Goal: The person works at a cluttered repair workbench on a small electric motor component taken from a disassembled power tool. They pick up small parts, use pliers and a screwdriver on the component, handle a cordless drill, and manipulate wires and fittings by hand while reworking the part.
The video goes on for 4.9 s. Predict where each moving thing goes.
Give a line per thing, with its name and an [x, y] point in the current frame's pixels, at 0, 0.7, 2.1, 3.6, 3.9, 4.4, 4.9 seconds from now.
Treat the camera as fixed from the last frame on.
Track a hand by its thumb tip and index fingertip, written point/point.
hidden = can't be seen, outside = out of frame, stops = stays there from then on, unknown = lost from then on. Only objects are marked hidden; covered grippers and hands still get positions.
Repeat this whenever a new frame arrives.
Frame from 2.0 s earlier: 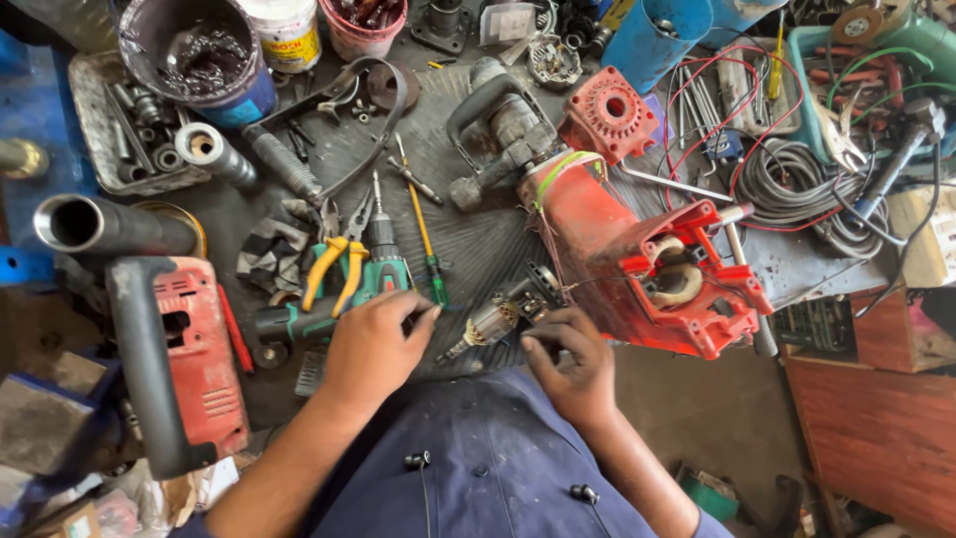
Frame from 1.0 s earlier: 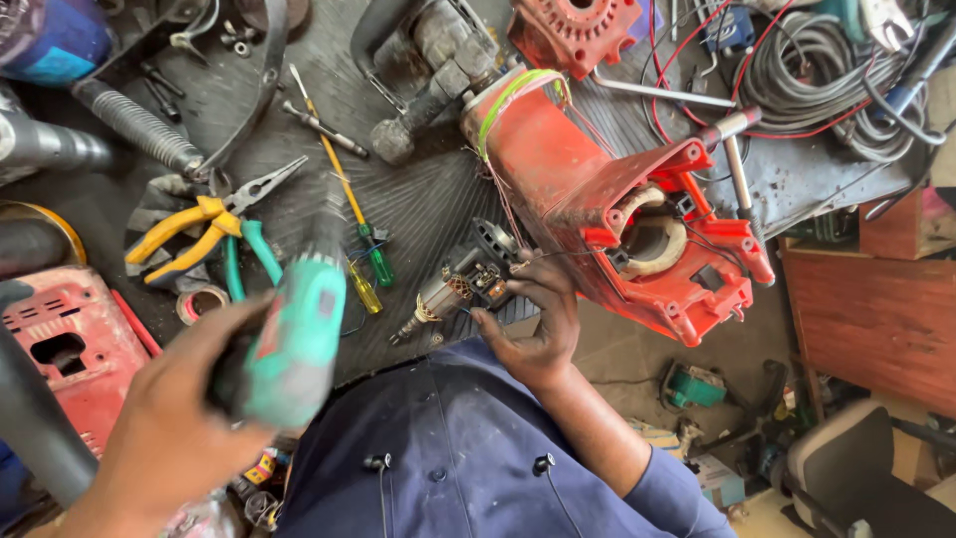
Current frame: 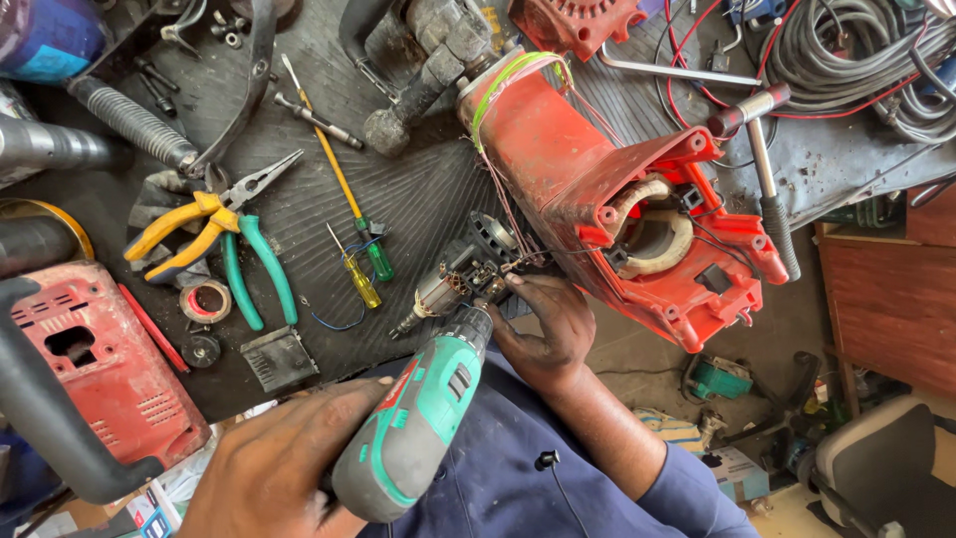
green cordless drill: [421, 411] [474, 424] [408, 391] [233, 289] [265, 275] stops
short blue wire: hidden hidden hidden [342, 253] [360, 270] [393, 299] [430, 333]
tiny silver screw: hidden hidden hidden [428, 350] [433, 360] [453, 364] [468, 346]
left hand: [381, 478]/[377, 386] [411, 483]/[475, 351] [365, 473]/[412, 344] [317, 295]/[313, 263] [382, 234]/[365, 235] [384, 229]/[383, 231] [434, 345]/[431, 287]
right hand: [488, 303]/[515, 280] [489, 312]/[516, 286] [489, 308]/[516, 281] [427, 362]/[435, 348] [435, 372]/[431, 352] [452, 379]/[452, 360] [466, 359]/[469, 343]

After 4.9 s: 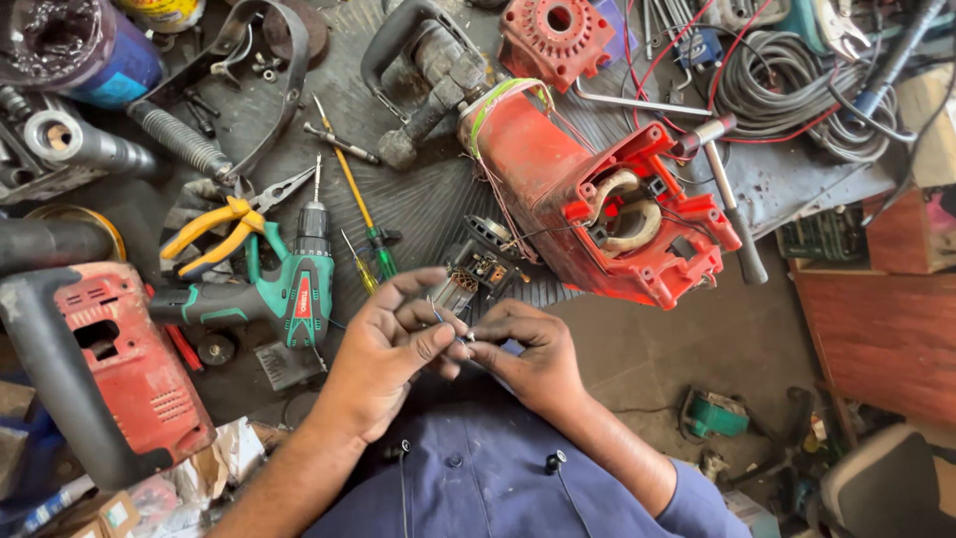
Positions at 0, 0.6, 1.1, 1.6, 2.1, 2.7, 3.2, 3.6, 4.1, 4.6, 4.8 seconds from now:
short blue wire: [439, 314] [474, 326] [482, 331] [485, 326] [488, 321] [482, 312] hidden hidden hidden hidden hidden
tiny silver screw: [471, 338] [488, 320] [495, 325] [497, 316] [498, 308] [494, 304] [494, 311] [497, 325] [505, 331] [513, 337] [511, 341]
left hand: [442, 328]/[438, 281] [469, 329]/[462, 321] [487, 333]/[490, 308] [488, 343]/[496, 323] [495, 326]/[487, 314] [486, 317]/[487, 300] [486, 315]/[480, 306] [493, 329]/[484, 319] [502, 340]/[495, 333] [504, 343]/[499, 331] [504, 350]/[498, 335]
right hand: [469, 350]/[471, 335] [490, 330]/[490, 312] [497, 330]/[495, 316] [499, 332]/[494, 325] [502, 315]/[506, 303] [500, 309]/[508, 300] [497, 323]/[503, 303] [504, 329]/[507, 315] [509, 316]/[509, 325] [520, 336]/[514, 320] [527, 338]/[514, 324]

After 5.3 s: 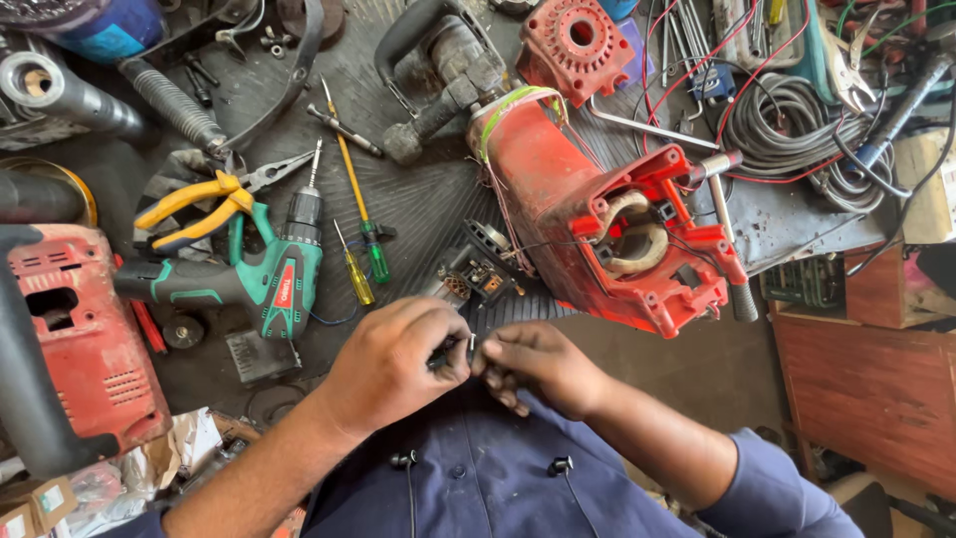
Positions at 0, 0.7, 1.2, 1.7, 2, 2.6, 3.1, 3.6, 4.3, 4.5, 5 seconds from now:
short blue wire: hidden hidden hidden [417, 389] [413, 388] [404, 374] [430, 353] [454, 334] hidden hidden hidden
tiny silver screw: [472, 342] [447, 370] [438, 383] [427, 397] [420, 398] [418, 392] [448, 362] [475, 335] [494, 292] stops
left hand: [465, 345]/[456, 332] [431, 371]/[428, 355] [425, 388]/[418, 372] [412, 401]/[401, 390] [404, 405]/[391, 395] [398, 409]/[396, 379] [424, 391]/[432, 376] [468, 347]/[466, 324] [470, 301]/[489, 280] [469, 298]/[489, 272] [462, 301]/[487, 271]
right hand: [489, 355]/[482, 362] [462, 362]/[456, 368] [441, 393]/[446, 380] [435, 411]/[432, 403] [429, 405]/[422, 404] [426, 401]/[426, 399] [440, 390]/[445, 383] [479, 343]/[483, 331] [497, 313]/[512, 283] [495, 313]/[507, 286] [505, 318]/[507, 302]

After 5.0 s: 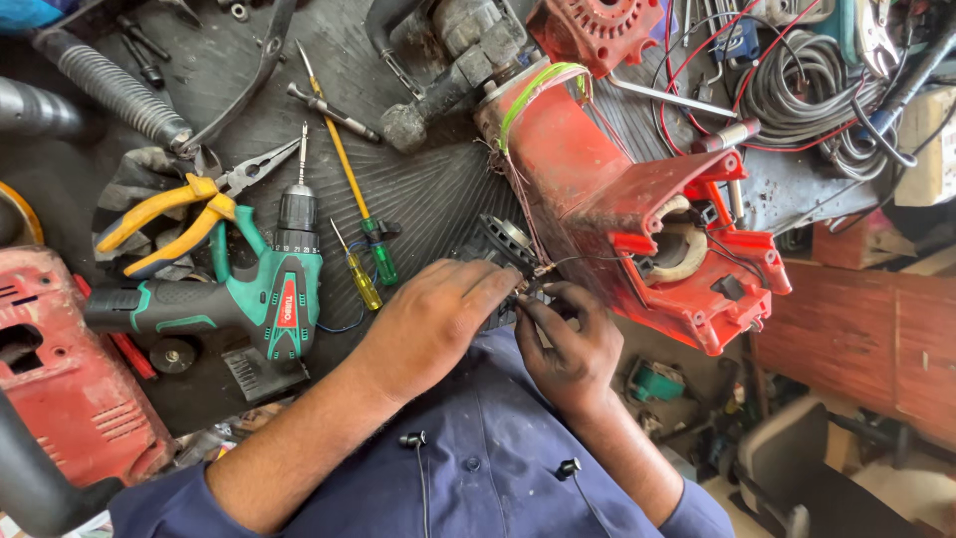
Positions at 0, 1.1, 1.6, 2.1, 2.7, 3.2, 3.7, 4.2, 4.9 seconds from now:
green cordless drill: [269, 297] [269, 297] [269, 297] [278, 304] [221, 364] [388, 420] [421, 422] [479, 436] [462, 432]
small motor armature with brush assembly: [497, 259] [495, 266] [496, 265] [476, 284] [470, 281] [467, 274] [466, 273] [464, 274] [461, 280]
left hand: [486, 307]/[511, 275] [494, 318]/[505, 286] [489, 320]/[508, 285] [278, 376]/[289, 248] [267, 412]/[261, 282] [366, 445]/[419, 343] [377, 443]/[432, 349] [382, 452]/[487, 377] [353, 431]/[462, 358]
right hand: [522, 312]/[526, 298] [512, 333]/[529, 314] [510, 333]/[521, 313] [495, 312]/[511, 307] [488, 299]/[524, 278] [480, 298]/[512, 271] [476, 299]/[508, 272] [473, 301]/[504, 274] [471, 306]/[495, 283]

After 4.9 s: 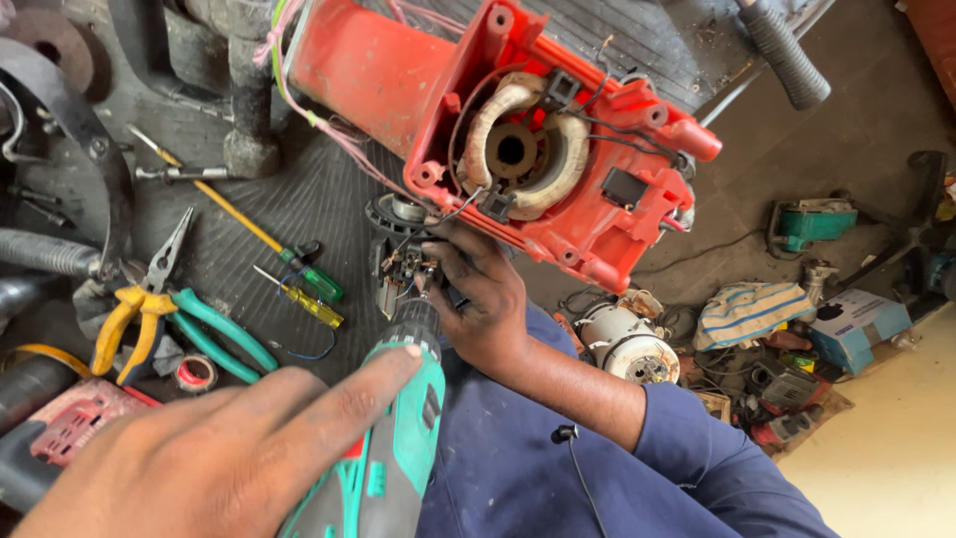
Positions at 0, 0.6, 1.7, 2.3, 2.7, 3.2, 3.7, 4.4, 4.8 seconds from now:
green cordless drill: [388, 445] [422, 417] [419, 395] [163, 465] [174, 371] [122, 389] [133, 392] stops
small motor armature with brush assembly: [402, 260] [403, 264] [400, 261] [412, 262] [423, 254] [421, 254] [415, 230] [422, 202] [429, 207]
left hand: [285, 474]/[373, 367] [356, 471]/[418, 363] [372, 448]/[412, 373] [238, 483]/[181, 405] [280, 396]/[228, 324] [232, 354]/[210, 302] [405, 307]/[412, 283] [424, 277]/[413, 275] [436, 285]/[415, 285]
right hand: [423, 282]/[430, 251] [426, 287]/[432, 253] [429, 290]/[440, 264] [433, 291]/[449, 243] [462, 286]/[475, 215] [459, 276]/[462, 221] [450, 276]/[432, 221] [461, 270]/[447, 216] [462, 274]/[447, 225]

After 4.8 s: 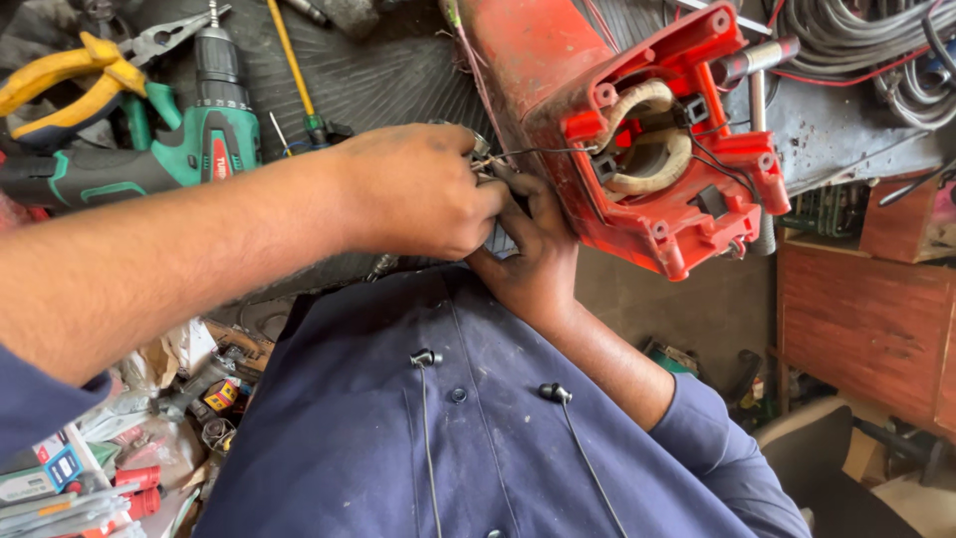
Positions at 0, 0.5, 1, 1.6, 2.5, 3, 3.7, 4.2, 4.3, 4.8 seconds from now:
yellow-handled needle-nose pliers: [102, 69] [102, 69] [102, 69] [105, 61] [371, 262] [376, 253] [379, 245] [380, 248] [370, 260] [317, 290]
small motor armature with brush assembly: [481, 161] [490, 167] [437, 193] [435, 193] [448, 190] [447, 190] [448, 189] [445, 188] stops
left hand: [458, 227]/[439, 217] [481, 223]/[476, 205] [301, 153]/[285, 120] [97, 121]/[36, 42] [355, 300]/[355, 255] [358, 288]/[344, 259] [343, 280]/[354, 243] [332, 275]/[352, 242] [319, 274]/[350, 239] [308, 316]/[330, 264]

